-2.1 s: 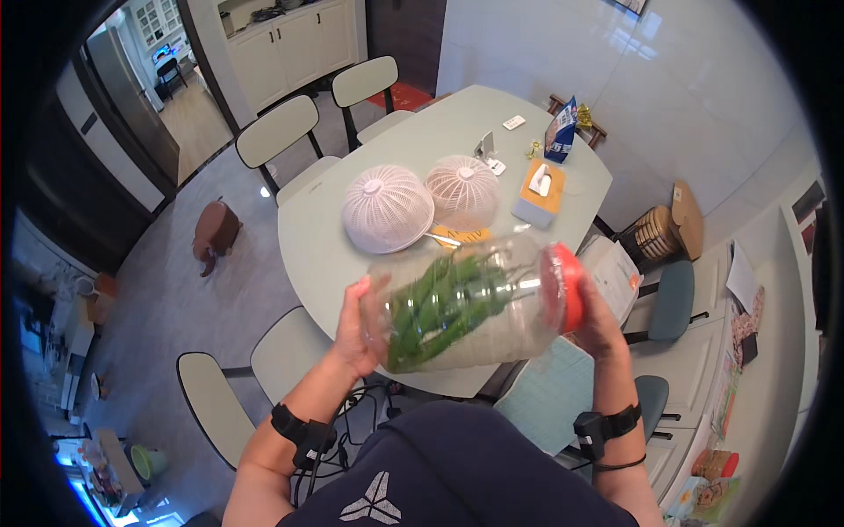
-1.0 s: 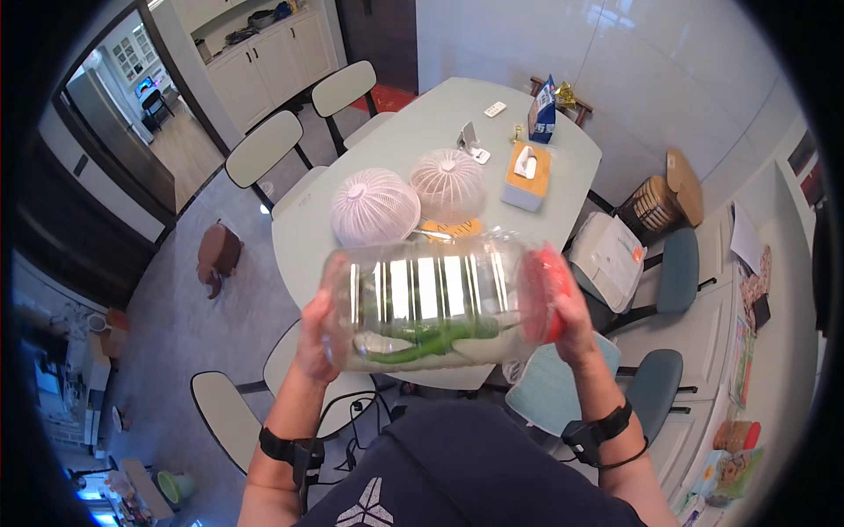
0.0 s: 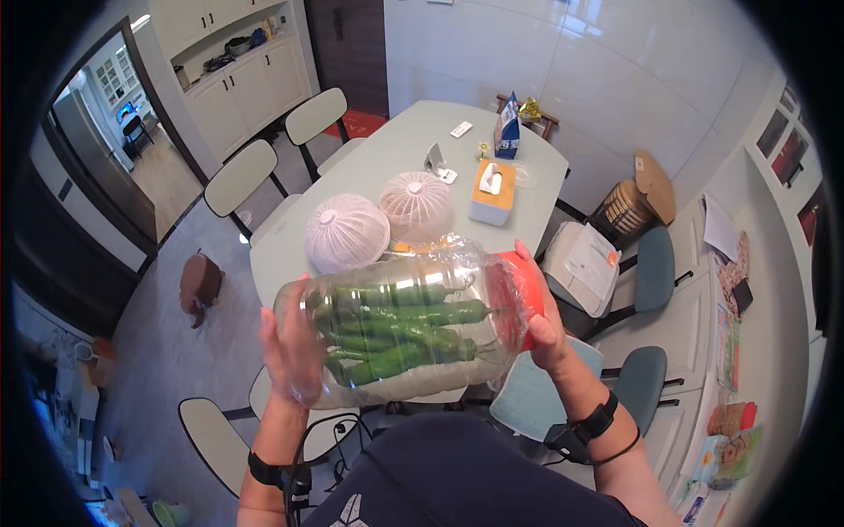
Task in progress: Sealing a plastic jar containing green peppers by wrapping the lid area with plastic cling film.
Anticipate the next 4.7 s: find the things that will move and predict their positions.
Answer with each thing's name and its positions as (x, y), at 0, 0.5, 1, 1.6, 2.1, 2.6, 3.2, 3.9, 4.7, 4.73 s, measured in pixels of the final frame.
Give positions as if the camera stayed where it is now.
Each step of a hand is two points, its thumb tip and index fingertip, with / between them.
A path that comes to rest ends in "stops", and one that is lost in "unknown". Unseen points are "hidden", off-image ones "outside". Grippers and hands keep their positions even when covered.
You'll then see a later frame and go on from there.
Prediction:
clear plastic jar of green peppers with red lid: (406, 327) (416, 314) (416, 307) (416, 299) (409, 321) (421, 295) (426, 308) (434, 313) (432, 329) (432, 329)
left hand: (257, 308)/(314, 278) (279, 292)/(328, 274) (267, 279)/(307, 240) (283, 272)/(330, 248) (277, 319)/(293, 259) (273, 289)/(315, 234) (309, 269)/(346, 254) (347, 309)/(353, 263) (340, 295)/(373, 299) (340, 295)/(374, 300)
right hand: (537, 319)/(517, 245) (535, 291)/(516, 238) (552, 304)/(539, 225) (543, 290)/(519, 250) (542, 307)/(527, 258) (555, 280)/(534, 240) (542, 283)/(516, 265) (545, 301)/(515, 295) (529, 314)/(493, 334) (527, 315)/(493, 335)

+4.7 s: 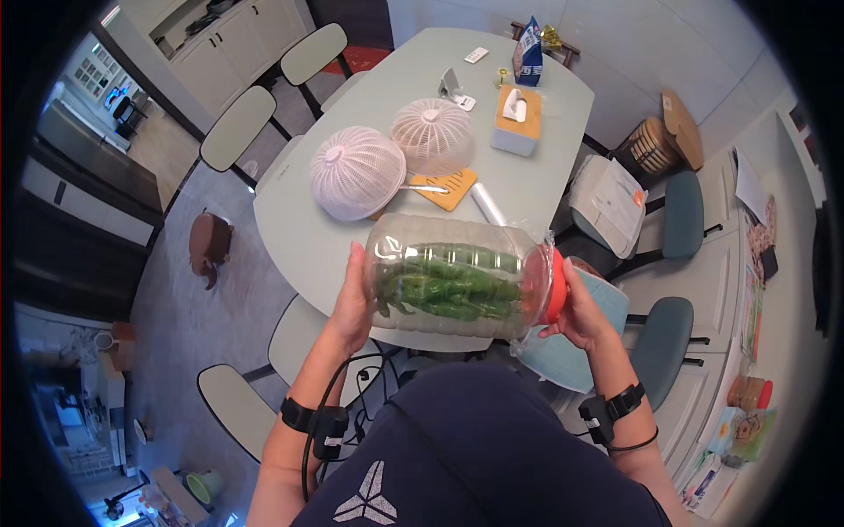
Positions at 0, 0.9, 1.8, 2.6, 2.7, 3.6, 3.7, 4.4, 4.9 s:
clear plastic jar of green peppers with red lid: (462, 277) (465, 276) (439, 288) (449, 289) (450, 289) (445, 277) (443, 281) (383, 294) (286, 285)
left hand: (353, 245)/(392, 245) (360, 246)/(396, 248) (346, 266)/(383, 266) (358, 270)/(385, 265) (358, 271)/(382, 263) (359, 286)/(355, 237) (341, 285)/(351, 238) (268, 321)/(310, 284) (240, 344)/(273, 309)
right hand: (568, 260)/(527, 280) (575, 249)/(535, 274) (542, 248)/(511, 274) (553, 261)/(518, 280) (553, 264)/(516, 283) (553, 258)/(520, 255) (548, 259)/(517, 257) (476, 270)/(464, 210) (560, 134)/(553, 139)

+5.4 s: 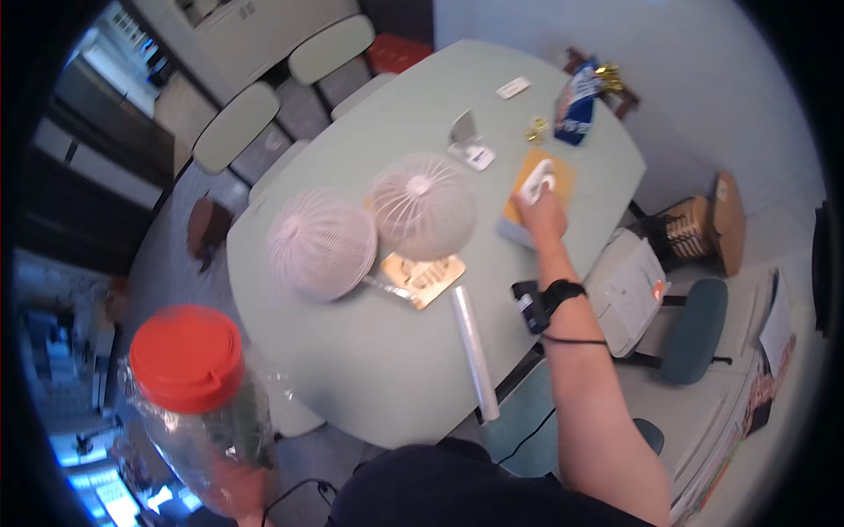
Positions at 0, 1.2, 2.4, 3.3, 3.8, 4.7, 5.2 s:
clear plastic jar of green peppers with red lid: (204, 408) (181, 410) (200, 412) (189, 415) (200, 433) (170, 423) (185, 424)
white paper tissue: (537, 182) (367, 349) (400, 429) (446, 379) (448, 343) (341, 358) (405, 390)
left hand: (197, 467)/(215, 438) (168, 472)/(180, 449) (189, 457)/(193, 432) (183, 464)/(189, 441) (174, 479)/(184, 449) (147, 477)/(155, 444) (152, 463)/(165, 425)
right hand: (521, 194)/(540, 191) (347, 378)/(352, 349) (401, 427)/(406, 422) (434, 374)/(440, 358) (443, 346)/(447, 336) (357, 360)/(359, 349) (414, 384)/(417, 389)

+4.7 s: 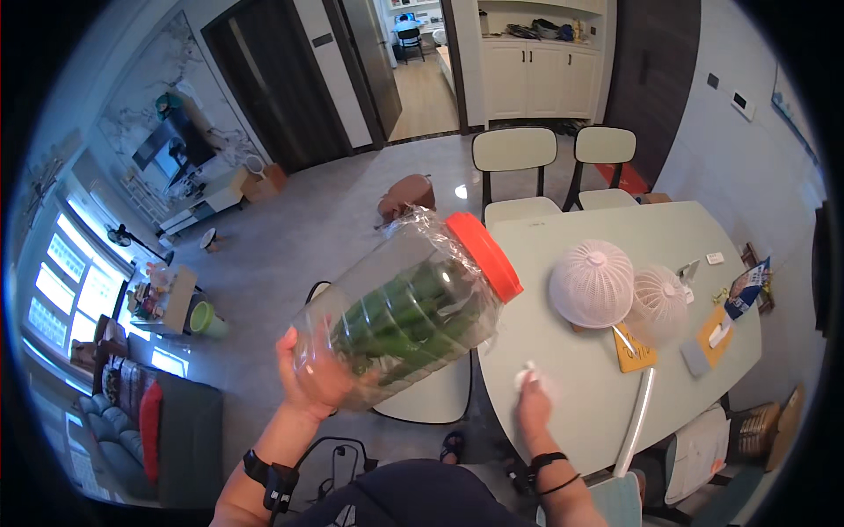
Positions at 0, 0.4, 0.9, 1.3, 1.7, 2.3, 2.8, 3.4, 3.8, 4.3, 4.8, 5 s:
clear plastic jar of green peppers with red lid: (402, 311) (442, 324) (555, 401) (635, 449) (658, 437) (636, 414) (638, 422) (638, 431) (662, 443) (646, 413) (653, 406) (646, 406)
white paper tissue: (530, 377) (584, 423) (636, 460) (640, 470) (644, 482) (650, 503) (650, 513) (643, 525) (651, 515) (661, 503) hidden hidden
left hand: (287, 330)/(334, 311) (330, 324)/(372, 308) (464, 374)/(484, 339) (546, 472)/(557, 340) (594, 446)/(597, 301) (611, 424)/(605, 267) (589, 406)/(600, 282) (598, 400)/(613, 290) outside/(640, 269) (578, 310)/(601, 285) (545, 324)/(598, 256) (542, 320)/(592, 256)
right hand: (542, 386)/(543, 379) (590, 423)/(582, 430) (670, 424)/(654, 415) (722, 460)/(693, 424) (727, 476)/(703, 437) (694, 474)/(673, 435) (694, 490)/(677, 440) (688, 498)/(675, 449) (696, 523)/(713, 437) (702, 476)/(693, 431) (697, 485)/(705, 420) (693, 482)/(697, 420)

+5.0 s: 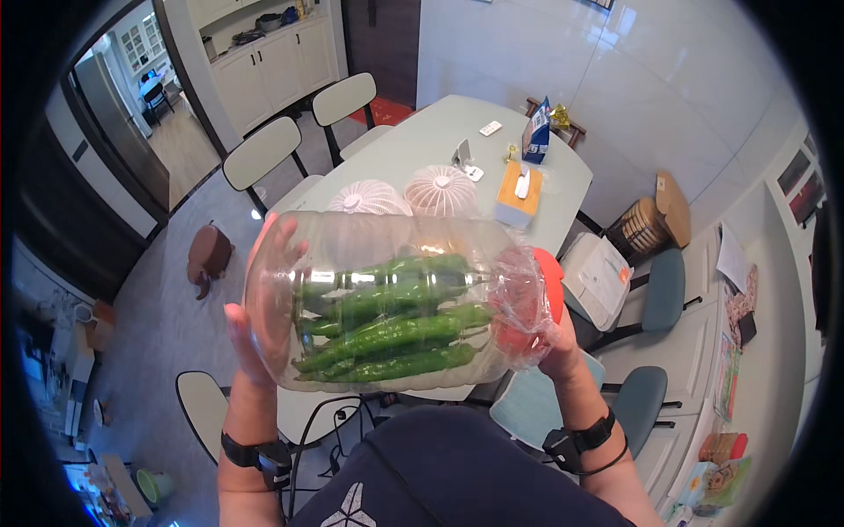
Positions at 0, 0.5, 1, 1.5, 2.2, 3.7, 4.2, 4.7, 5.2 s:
clear plastic jar of green peppers with red lid: (400, 302) (409, 296) (398, 299) (398, 291) (396, 305) (394, 296) (400, 301) (399, 299) (394, 285)
white paper tissue: hidden hidden hidden (523, 340) (517, 349) (518, 353) (519, 359) (531, 357) hidden
left hand: (208, 308)/(272, 221) (221, 289)/(274, 234) (224, 283)/(276, 231) (232, 262)/(281, 225) (248, 278)/(295, 256) (257, 259)/(299, 232) (269, 259)/(313, 244) (248, 267)/(297, 234) (200, 281)/(246, 213)
right hand: (544, 325)/(513, 269) (545, 301)/(518, 279) (544, 299)/(500, 269) (531, 290)/(498, 270) (519, 292)/(485, 283) (528, 298)/(489, 284) (530, 298)/(487, 286) (544, 304)/(501, 280) (556, 285)/(518, 263)

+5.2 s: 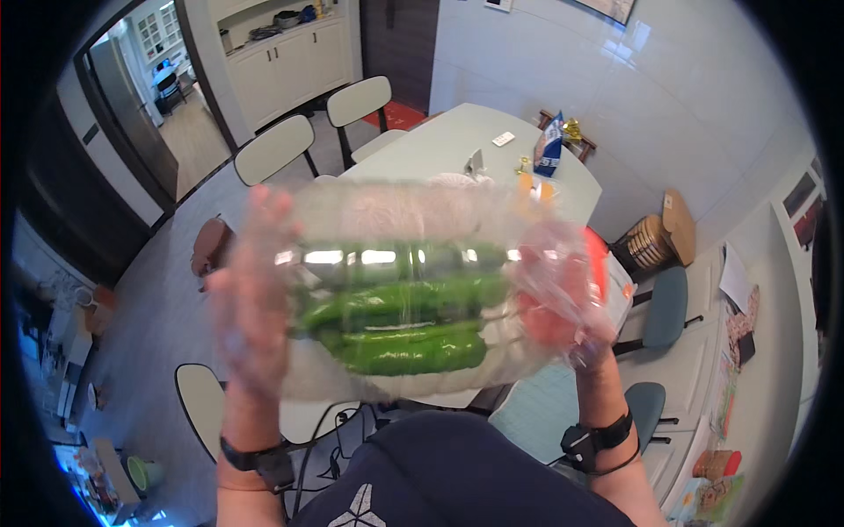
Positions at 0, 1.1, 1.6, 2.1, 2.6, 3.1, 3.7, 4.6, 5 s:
clear plastic jar of green peppers with red lid: (415, 290) (426, 309) (432, 312) (431, 308) (439, 299) (443, 298) (436, 305) (436, 326) (447, 330)
white paper tissue: hidden (528, 357) (531, 358) (534, 359) hidden hidden (543, 364) (537, 374) (540, 373)
left hand: (220, 275)/(269, 209) (305, 271)/(337, 268) (270, 282)/(303, 224) (304, 253)/(340, 242) (286, 260)/(328, 221) (247, 302)/(285, 208) (292, 261)/(336, 235) (317, 278)/(351, 270) (333, 290)/(361, 278)
right hand: (569, 298)/(531, 274) (533, 296)/(497, 303) (559, 312)/(517, 280) (540, 293)/(507, 290) (560, 298)/(533, 280) (598, 316)/(568, 267) (561, 312)/(521, 287) (544, 312)/(510, 309) (552, 309)/(515, 302)

